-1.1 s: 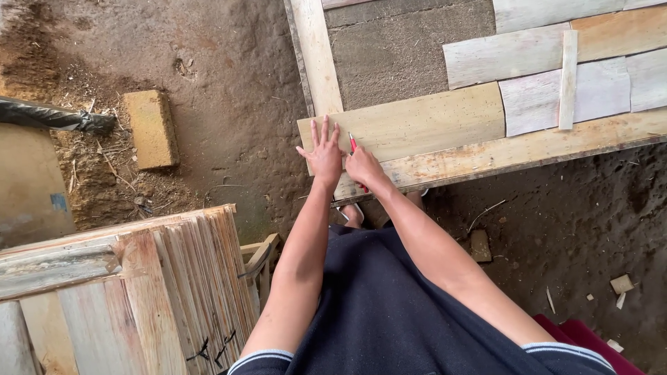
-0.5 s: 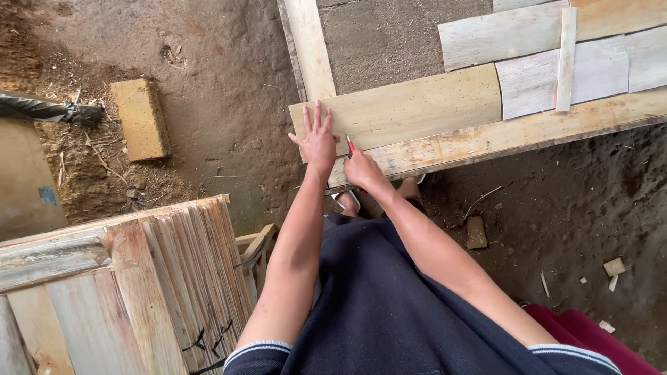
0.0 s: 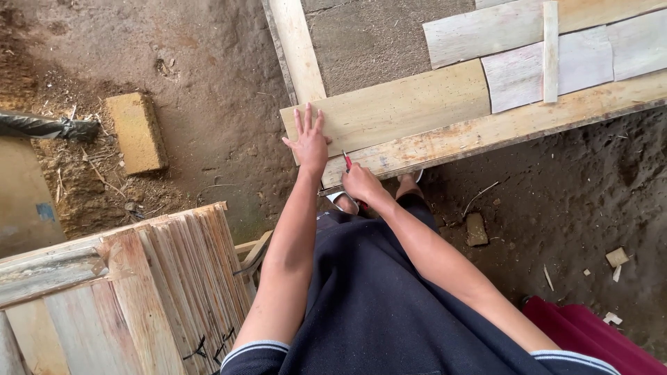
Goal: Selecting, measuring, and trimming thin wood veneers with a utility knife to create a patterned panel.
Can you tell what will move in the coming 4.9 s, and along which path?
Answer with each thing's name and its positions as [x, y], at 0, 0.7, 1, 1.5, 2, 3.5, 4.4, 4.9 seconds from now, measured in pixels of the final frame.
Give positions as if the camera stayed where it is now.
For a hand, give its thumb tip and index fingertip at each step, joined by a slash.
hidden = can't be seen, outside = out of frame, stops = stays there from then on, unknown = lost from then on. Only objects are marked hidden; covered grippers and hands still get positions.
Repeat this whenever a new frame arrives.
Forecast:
long tan wood veneer sheet: [387, 109] [386, 109] [383, 115] [369, 115] [407, 55] [431, 48] stops
red utility knife: [353, 179] [490, 143] [548, 111] [562, 98] [570, 95] [426, 100] [416, 108] [411, 110]
narrow pale wooden straightedge: [550, 52] [550, 52] [550, 52] [558, 46] [572, 43] [388, 64] [373, 81] [371, 81]
left hand: [330, 141]/[321, 114] [302, 134]/[286, 130] [284, 135]/[285, 134] [261, 139]/[265, 138] [307, 110]/[311, 109] [388, 95]/[380, 87] [387, 101]/[368, 74] [384, 106]/[368, 75]
right hand: [342, 173]/[351, 176] [480, 137]/[480, 138] [534, 109]/[543, 106] [542, 96]/[563, 91] [550, 94]/[567, 94] [413, 104]/[415, 99] [401, 117]/[405, 110] [395, 119]/[400, 113]

